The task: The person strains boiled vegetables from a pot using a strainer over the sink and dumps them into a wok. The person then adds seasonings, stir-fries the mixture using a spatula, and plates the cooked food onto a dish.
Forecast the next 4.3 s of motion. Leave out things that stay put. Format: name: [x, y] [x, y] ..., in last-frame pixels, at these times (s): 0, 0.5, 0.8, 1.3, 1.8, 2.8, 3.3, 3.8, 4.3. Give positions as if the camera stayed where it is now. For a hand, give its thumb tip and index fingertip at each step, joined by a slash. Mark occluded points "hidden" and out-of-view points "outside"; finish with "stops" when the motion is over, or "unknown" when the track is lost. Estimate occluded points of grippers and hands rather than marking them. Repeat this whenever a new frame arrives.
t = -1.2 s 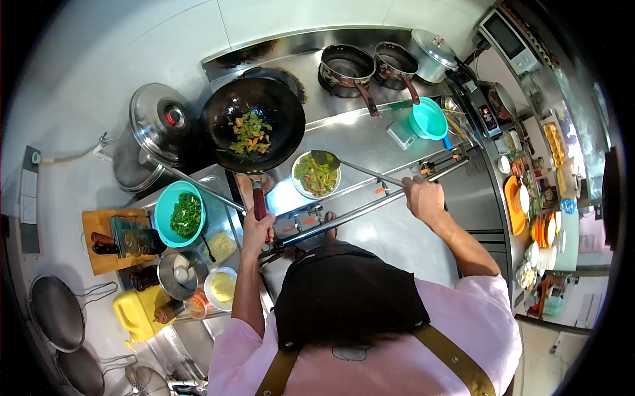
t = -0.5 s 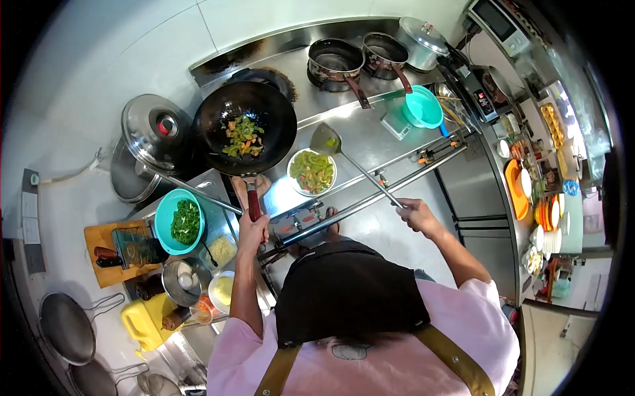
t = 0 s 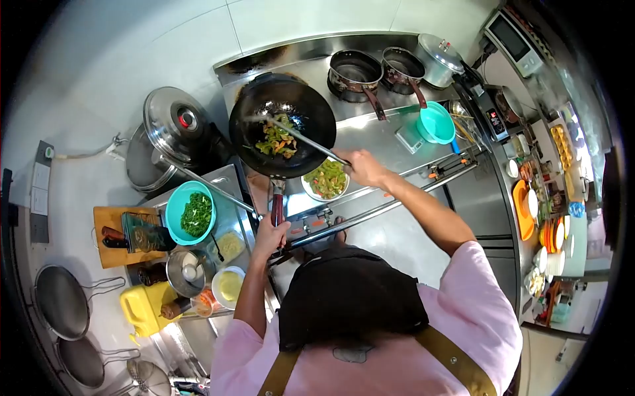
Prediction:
black wok with red handle: [282, 129] [282, 125] [279, 126] [284, 127] [294, 131] [315, 130] [314, 131] [312, 130] [308, 131]
long metal spatula: [311, 143] [317, 130] [340, 154] [344, 174] [355, 170] [373, 194] [366, 187] [367, 192] [361, 189]
stir-fried vegetables: [278, 138] [290, 134] [302, 149] [301, 158] [309, 164] [325, 173] [331, 180] stops
left hand: [288, 222]/[283, 221] [286, 221]/[280, 219] [283, 221]/[278, 219] [282, 222]/[276, 219] [275, 226]/[269, 220] [281, 218]/[275, 211] [279, 218]/[274, 211] [277, 216]/[271, 208] [272, 221]/[266, 210]
right hand: [350, 166]/[336, 148] [364, 161]/[349, 142] [381, 180]/[364, 158] [378, 204]/[368, 183] [395, 192]/[380, 176] [401, 224]/[393, 207] [399, 215]/[391, 197] [401, 221]/[394, 204] [397, 221]/[390, 205]

